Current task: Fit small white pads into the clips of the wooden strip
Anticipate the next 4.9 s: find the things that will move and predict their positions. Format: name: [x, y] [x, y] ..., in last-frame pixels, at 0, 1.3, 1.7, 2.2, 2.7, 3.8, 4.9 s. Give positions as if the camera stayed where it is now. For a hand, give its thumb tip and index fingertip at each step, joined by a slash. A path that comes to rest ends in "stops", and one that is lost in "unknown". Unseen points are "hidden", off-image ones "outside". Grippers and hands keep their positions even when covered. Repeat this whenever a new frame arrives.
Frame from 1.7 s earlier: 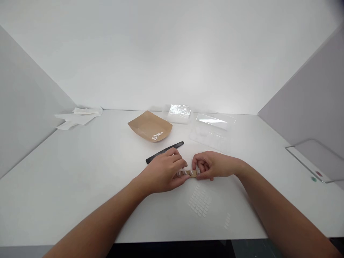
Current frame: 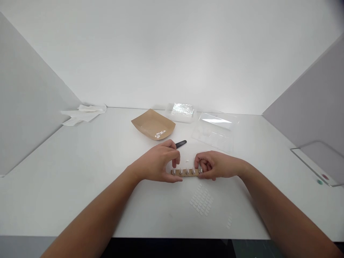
left hand: [180, 182]/[176, 168] [185, 190]/[180, 172] [187, 193]/[188, 170] [189, 194]/[195, 167] [191, 201]/[201, 172] [191, 196]/[196, 172] [186, 167]/[174, 174]

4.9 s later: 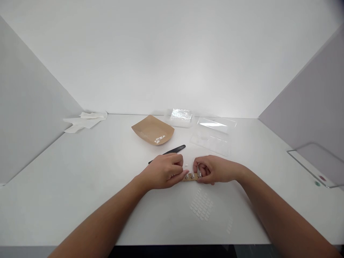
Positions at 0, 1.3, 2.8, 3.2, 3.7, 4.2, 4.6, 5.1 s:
wooden strip with clips: [187, 177] [186, 177] [186, 176] [187, 176] [187, 175] [187, 173] [187, 160] [186, 149]
left hand: [186, 172]/[174, 179] [179, 164]/[181, 161] [190, 177]/[194, 174] [190, 181]/[198, 179] [190, 182]/[198, 173] [187, 179]/[194, 163] [182, 164]/[188, 146] [178, 156]/[170, 130]
right hand: [200, 183]/[198, 176] [200, 183]/[198, 176] [200, 182]/[197, 176] [201, 182]/[198, 176] [198, 186]/[199, 176] [197, 181]/[199, 174] [192, 166]/[193, 159] [196, 154]/[196, 147]

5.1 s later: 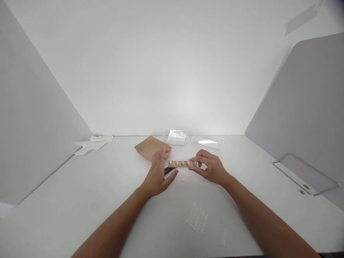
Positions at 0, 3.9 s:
left hand: [175, 171]/[168, 148] [166, 162]/[160, 161]

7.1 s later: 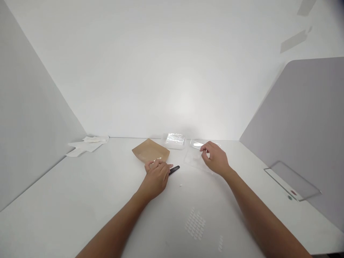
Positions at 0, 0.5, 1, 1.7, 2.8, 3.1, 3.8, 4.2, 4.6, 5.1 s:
left hand: [166, 172]/[173, 170] [174, 181]/[168, 175] [173, 180]/[169, 174] [174, 181]/[171, 176] [174, 183]/[172, 177] stops
right hand: [208, 153]/[204, 153] [217, 153]/[212, 153] [211, 158]/[208, 160] [213, 157]/[209, 159] [202, 163]/[197, 158] [202, 162]/[197, 158] [200, 163]/[196, 161] [195, 168]/[194, 166] [197, 169]/[195, 169] [199, 163]/[196, 158]

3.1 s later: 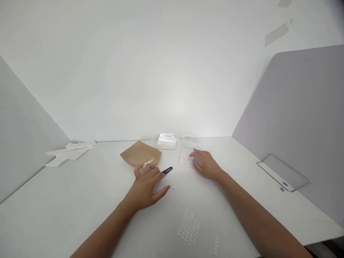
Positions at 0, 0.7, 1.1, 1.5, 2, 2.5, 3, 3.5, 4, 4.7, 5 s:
left hand: [167, 187]/[165, 180] [167, 187]/[165, 181] [167, 188]/[166, 181] [167, 188]/[166, 181] [167, 188]/[166, 181] [166, 186]/[165, 181] [153, 179]/[163, 180] [149, 184]/[163, 173] [152, 181]/[164, 173] [154, 180]/[163, 173] [155, 179]/[163, 172]
right hand: [196, 162]/[191, 158] [194, 163]/[190, 161] [189, 169]/[187, 166] [191, 170]/[189, 169] [193, 163]/[190, 157] [195, 159]/[191, 155] [196, 160]/[194, 155] [193, 162]/[194, 156] [195, 160]/[194, 158] stops

